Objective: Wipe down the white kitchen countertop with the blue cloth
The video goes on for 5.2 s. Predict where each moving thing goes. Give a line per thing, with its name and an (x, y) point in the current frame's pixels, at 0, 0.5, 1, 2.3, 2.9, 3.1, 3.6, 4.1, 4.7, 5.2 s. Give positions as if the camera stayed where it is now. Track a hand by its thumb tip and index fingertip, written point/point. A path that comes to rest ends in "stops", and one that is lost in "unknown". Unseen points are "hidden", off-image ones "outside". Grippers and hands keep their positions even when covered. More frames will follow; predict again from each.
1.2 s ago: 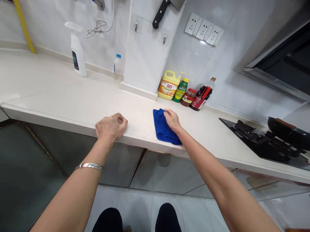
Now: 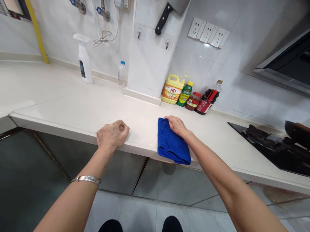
blue cloth: (172, 142) (173, 142) (173, 142) (171, 141) (181, 138) (201, 140) (213, 153) (184, 149) (142, 140) (144, 139)
left hand: (124, 126)/(123, 131) (124, 126)/(123, 131) (124, 126)/(122, 131) (124, 126)/(123, 131) (123, 125)/(121, 130) (123, 125)/(121, 129) (124, 125)/(123, 130) (126, 127)/(125, 130) (127, 127)/(125, 130) (135, 129)/(132, 121)
right hand: (169, 121)/(163, 118) (172, 116)/(168, 117) (165, 120)/(162, 115) (172, 132)/(164, 131) (169, 132)/(169, 125) (191, 133)/(190, 127) (202, 144)/(202, 136) (177, 147)/(178, 137) (131, 137)/(139, 127) (168, 129)/(163, 125)

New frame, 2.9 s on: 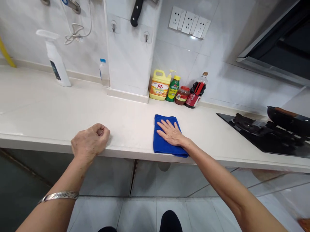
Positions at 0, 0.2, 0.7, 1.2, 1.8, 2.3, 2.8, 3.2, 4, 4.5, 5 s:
blue cloth: (169, 136) (190, 135) (201, 146) (171, 147) (126, 144) (128, 142) (130, 139) (129, 136) (129, 136) (134, 136) (155, 140)
left hand: (104, 130)/(103, 135) (104, 129)/(103, 134) (105, 130)/(106, 135) (108, 131)/(109, 135) (109, 131)/(109, 135) (115, 133)/(113, 125) (140, 161)/(142, 135) (133, 160)/(142, 136) (139, 157)/(141, 138) (139, 156)/(148, 137) (167, 159)/(169, 141)
right hand: (156, 131)/(157, 123) (179, 129)/(179, 123) (191, 139)/(191, 131) (164, 145)/(166, 135) (114, 142)/(123, 130) (155, 128)/(150, 124) (168, 130)/(164, 129) stops

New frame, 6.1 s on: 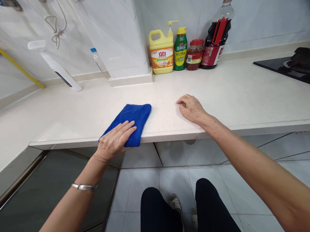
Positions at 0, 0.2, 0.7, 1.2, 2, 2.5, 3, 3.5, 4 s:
blue cloth: (128, 125) (118, 126) (103, 127) (103, 127) (127, 124) (130, 124) (135, 125) (133, 125) (119, 126)
left hand: (137, 144)/(136, 127) (127, 143)/(125, 127) (113, 144)/(109, 128) (117, 142)/(112, 125) (138, 142)/(138, 124) (147, 139)/(143, 123) (147, 137)/(145, 126) (140, 136)/(146, 128) (130, 138)/(128, 129)

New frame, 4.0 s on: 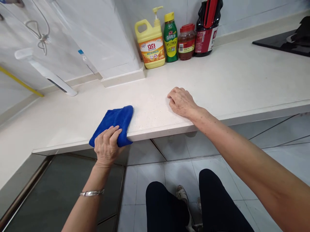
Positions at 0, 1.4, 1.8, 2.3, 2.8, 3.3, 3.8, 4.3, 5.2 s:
blue cloth: (113, 127) (118, 127) (95, 133) (81, 136) (79, 136) (119, 127) (142, 117) (145, 115) (151, 107)
left hand: (126, 137)/(121, 129) (132, 137)/(128, 130) (113, 142)/(103, 134) (102, 145)/(87, 136) (100, 144)/(87, 133) (138, 144)/(131, 124) (160, 139)/(152, 107) (160, 111)/(155, 103) (116, 110)/(120, 110)
right hand: (172, 100)/(168, 100) (173, 101)/(167, 100) (174, 101)/(168, 99) (174, 101)/(169, 99) (172, 101)/(168, 99) (171, 101)/(167, 98) (172, 100)/(168, 98) (174, 97)/(170, 94) (159, 107)/(158, 103)

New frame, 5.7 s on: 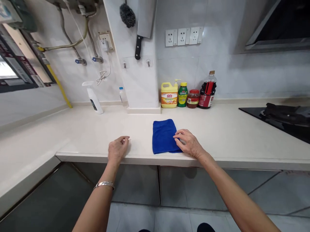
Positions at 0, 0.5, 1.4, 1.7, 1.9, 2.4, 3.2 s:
blue cloth: (166, 137) (166, 137) (191, 134) (204, 135) (205, 138) (201, 148) hidden
right hand: (176, 139)/(173, 138) (172, 130)/(172, 139) (178, 130)/(181, 124) (191, 130)/(194, 124) (191, 133)/(195, 126) (185, 142)/(190, 134) unknown

